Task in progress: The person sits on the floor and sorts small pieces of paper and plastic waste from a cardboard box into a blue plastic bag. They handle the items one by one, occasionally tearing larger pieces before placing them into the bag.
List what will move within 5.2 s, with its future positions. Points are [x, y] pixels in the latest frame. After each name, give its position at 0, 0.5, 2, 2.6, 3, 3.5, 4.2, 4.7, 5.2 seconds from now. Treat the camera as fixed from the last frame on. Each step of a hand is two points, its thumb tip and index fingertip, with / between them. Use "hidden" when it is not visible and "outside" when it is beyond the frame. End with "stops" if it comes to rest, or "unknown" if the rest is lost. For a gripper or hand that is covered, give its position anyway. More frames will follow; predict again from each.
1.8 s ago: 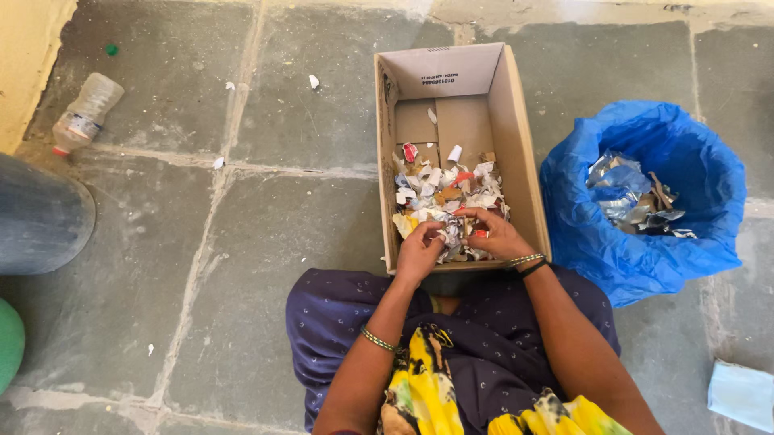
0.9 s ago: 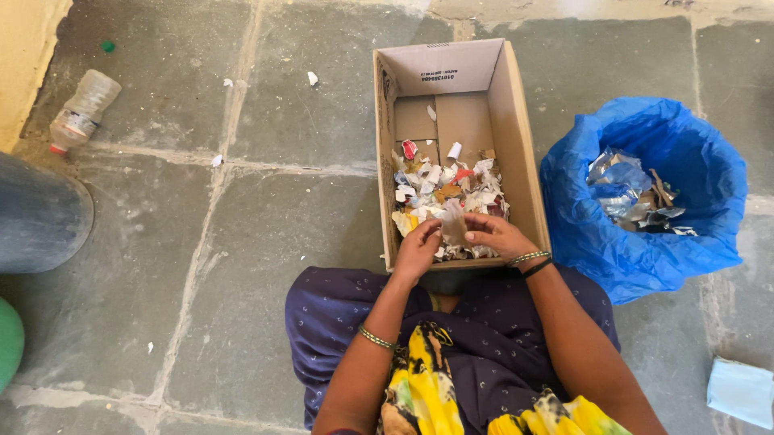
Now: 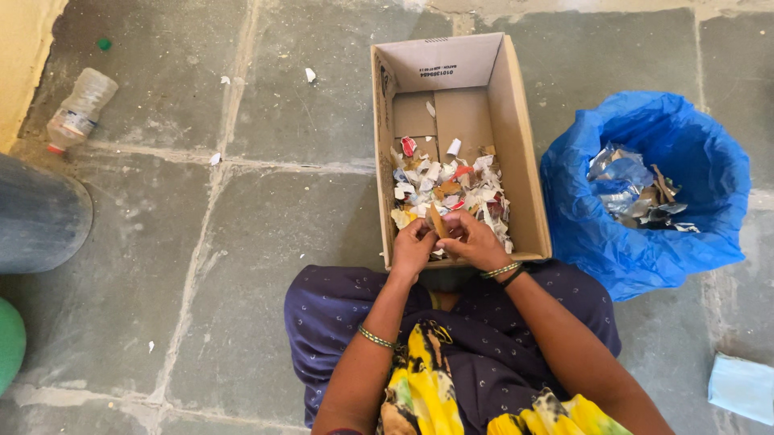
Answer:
brown tape strip: [438, 222] [438, 221] [621, 202] stops
narrow white paper strip: [487, 216] [487, 216] [487, 223] [491, 210] [690, 192] hidden hidden hidden hidden
left hand: [437, 231]/[439, 227] [436, 228]/[437, 227] [430, 227]/[434, 221] [432, 229]/[435, 222] [433, 228]/[437, 224] [433, 229]/[438, 224] [434, 231]/[439, 225] [435, 230]/[440, 224] [455, 235]/[444, 220]
right hand: [440, 245]/[444, 222] [441, 244]/[444, 218] [493, 236]/[492, 236] [498, 230]/[499, 227] [622, 197]/[635, 179] [489, 227]/[479, 224] [628, 192]/[649, 178] [487, 235]/[483, 227] [476, 221]/[477, 216]

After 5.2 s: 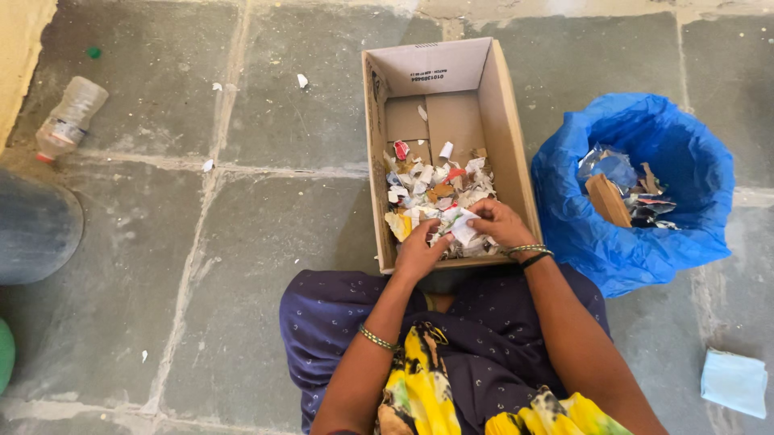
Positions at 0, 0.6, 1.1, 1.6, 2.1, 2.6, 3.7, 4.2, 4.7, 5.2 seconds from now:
white creased paper piece: [463, 226] [475, 206] [539, 179] [604, 179] stops
white folded paper piece: hidden [442, 226] [443, 228] [447, 225] [563, 182] [631, 184] stops
green and white scrap: hidden hidden hidden hidden [439, 223] [426, 222] [607, 191] [598, 188] stops
small red paper scrap: hidden hidden hidden hidden [436, 241] [436, 241] [436, 241] [436, 241] [439, 241] [447, 302]
small shiny film strip: hidden hidden hidden hidden hidden hidden hidden [434, 229] [451, 225] [698, 164]
left hand: [449, 237]/[437, 222] [438, 235]/[432, 223] [438, 235]/[432, 223] [440, 234]/[435, 234] [438, 234]/[438, 229] [428, 233]/[434, 224] stops
right hand: [470, 223]/[471, 217] [485, 209]/[483, 201] [558, 187]/[559, 182] [467, 220]/[468, 204] [580, 187]/[582, 185] [478, 218]/[478, 201] [659, 193]/[679, 179] [440, 239]/[439, 224] [472, 220]/[472, 215] [696, 191]/[705, 180]

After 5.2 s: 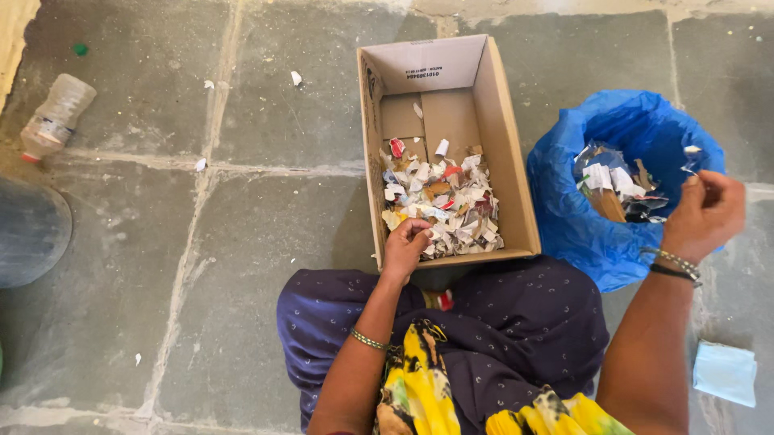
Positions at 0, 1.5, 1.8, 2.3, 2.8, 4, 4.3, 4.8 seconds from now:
yellow and white wrapper: [393, 219] [393, 219] [393, 219] [397, 219] [402, 228] [463, 228] [459, 226] [455, 235]
left hand: [428, 233]/[429, 227] [426, 221]/[426, 218] [426, 223]/[426, 220] [447, 259]/[457, 246] [449, 268]/[462, 260] [450, 230]/[456, 223] [448, 231]/[445, 228] [448, 229]/[452, 223]
right hand: [689, 186]/[698, 175] [437, 284]/[424, 261] [435, 281]/[430, 275] [624, 181]/[634, 179] [489, 209]/[486, 200] [464, 230]/[462, 224] [471, 220]/[463, 203] [461, 233]/[452, 229]

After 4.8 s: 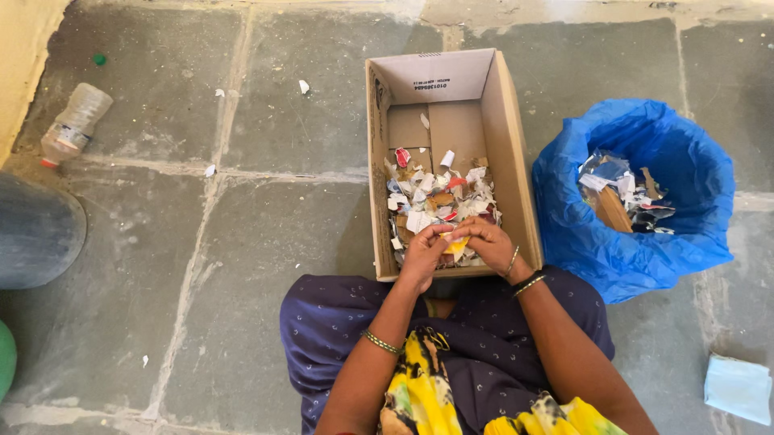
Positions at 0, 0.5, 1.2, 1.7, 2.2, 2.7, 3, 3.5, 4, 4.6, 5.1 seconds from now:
yellow and white wrapper: [456, 244] [453, 251] [609, 197] [592, 194] stops
crumpled clear plastic film: hidden hidden hidden hidden [395, 184] [447, 202] [462, 212] [458, 220] [468, 214] [458, 218] [453, 233]
left hand: [449, 237]/[453, 231] [453, 245]/[453, 234] [423, 233]/[424, 223] [388, 235]/[391, 225] [383, 233]/[388, 222] [397, 230]/[400, 222] [456, 226]/[451, 212] [451, 228]/[452, 220] [450, 237]/[446, 213] [453, 232]/[452, 223] [438, 221]/[444, 219]
right hand: [462, 242]/[453, 237] [465, 248]/[459, 246] [617, 193]/[627, 183] [462, 225]/[460, 216] [394, 194]/[401, 166] [454, 213]/[451, 204] [474, 219]/[466, 213] [468, 222]/[459, 212] [484, 205]/[485, 201] [464, 225]/[460, 215] [467, 242]/[451, 232]

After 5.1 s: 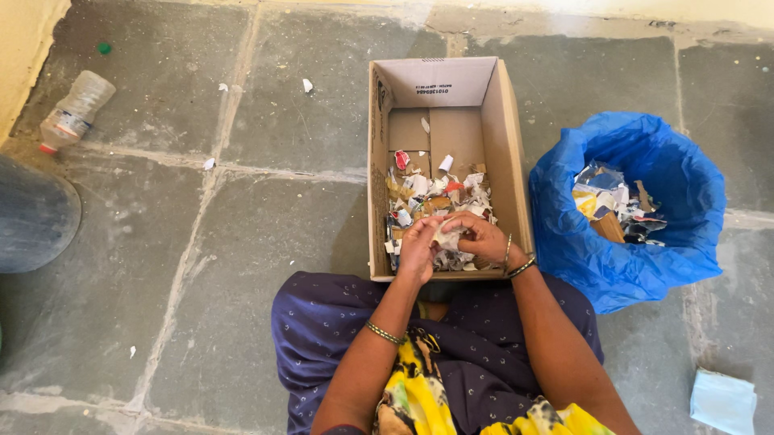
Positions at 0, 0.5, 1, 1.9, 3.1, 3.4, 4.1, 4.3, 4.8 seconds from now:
crumpled clear plastic film: [447, 234] [459, 221] [626, 197] [622, 196] [622, 196] [622, 196] [622, 196] [622, 196] hidden
thin translucent plastic scrap: hidden hidden hidden hidden [446, 215] [449, 222] [440, 228] [439, 227] [622, 198]
left hand: [434, 223]/[439, 221] [442, 229]/[446, 221] [421, 224]/[426, 216] [403, 227]/[411, 218] [420, 224]/[420, 216] [444, 233]/[445, 227] [433, 232]/[433, 222] [430, 231]/[432, 224] [413, 223]/[419, 221]
right hand: [461, 244]/[446, 233] [463, 224]/[462, 207] [639, 204]/[647, 197] [438, 218]/[431, 209] [455, 214]/[457, 198] [456, 222]/[455, 211] [448, 231]/[447, 218] [452, 225]/[447, 221] [633, 195]/[636, 193]

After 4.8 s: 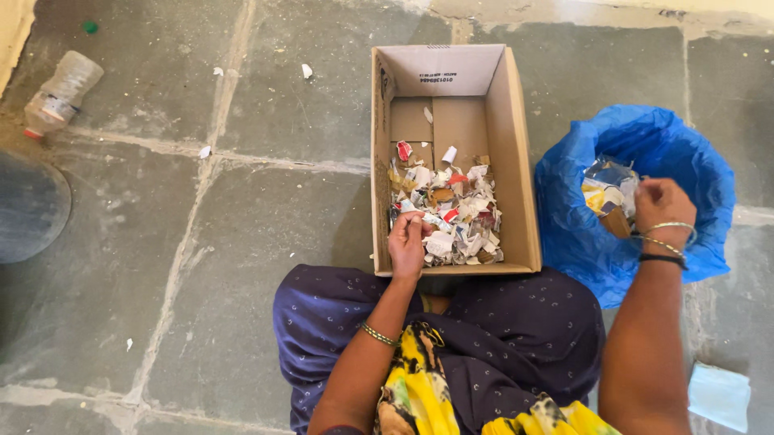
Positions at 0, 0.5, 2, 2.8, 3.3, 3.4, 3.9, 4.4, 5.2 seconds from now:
thin translucent plastic scrap: [630, 193] [607, 178] hidden hidden hidden hidden hidden hidden hidden
white square paper piece: [439, 243] [439, 243] [439, 243] [446, 231] [497, 217] [529, 204] [609, 208] [621, 214] [638, 222]
left hand: [418, 218]/[423, 216] [392, 223]/[409, 218] [426, 219]/[431, 216] [412, 217]/[419, 213] [434, 222]/[438, 219] [430, 223]/[435, 220] [430, 221]/[437, 220] [429, 221]/[433, 219] [420, 219]/[425, 216]
right hand: [641, 191]/[644, 189] [436, 216]/[435, 214] [647, 204]/[652, 191] [458, 229]/[460, 226] [506, 217]/[498, 211] [540, 204]/[538, 196] [597, 212]/[592, 192] [604, 199]/[608, 181] [467, 210]/[466, 207]

